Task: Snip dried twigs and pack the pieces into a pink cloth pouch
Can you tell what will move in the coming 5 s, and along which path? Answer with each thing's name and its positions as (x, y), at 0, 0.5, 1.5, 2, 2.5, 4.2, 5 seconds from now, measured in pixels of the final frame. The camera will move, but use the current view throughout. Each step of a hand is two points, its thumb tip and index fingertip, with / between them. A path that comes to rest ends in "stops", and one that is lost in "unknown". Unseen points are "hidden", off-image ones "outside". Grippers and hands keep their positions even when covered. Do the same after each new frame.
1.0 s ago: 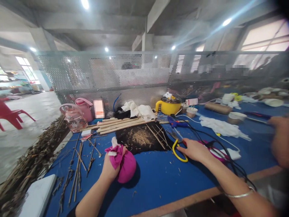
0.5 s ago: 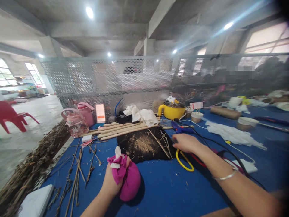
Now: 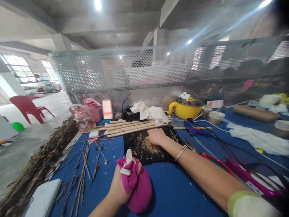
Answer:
pink cloth pouch: (136, 186) (136, 189) (141, 189) (146, 179) (171, 157) (160, 181) (144, 186)
left hand: (141, 165)/(136, 172) (145, 170)/(139, 168) (146, 179)/(136, 154) (155, 177)/(143, 152) outside outside/(168, 173) (153, 173)/(151, 164)
right hand: (144, 138)/(146, 135) (122, 141)/(125, 135) outside/(129, 171) (136, 190)/(131, 171) (166, 149)/(164, 143) (150, 170)/(147, 162) (143, 169)/(148, 143)

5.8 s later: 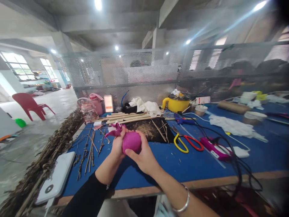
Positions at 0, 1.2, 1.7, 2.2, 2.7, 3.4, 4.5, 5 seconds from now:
pink cloth pouch: (129, 140) (138, 141) (133, 142) (131, 142) (132, 141) (143, 147) (145, 146) (145, 149)
right hand: (128, 150)/(137, 133) (124, 125)/(129, 118) (155, 132)/(151, 125) (132, 156)/(135, 125) (138, 123)/(138, 122) (131, 123)/(138, 119) unknown

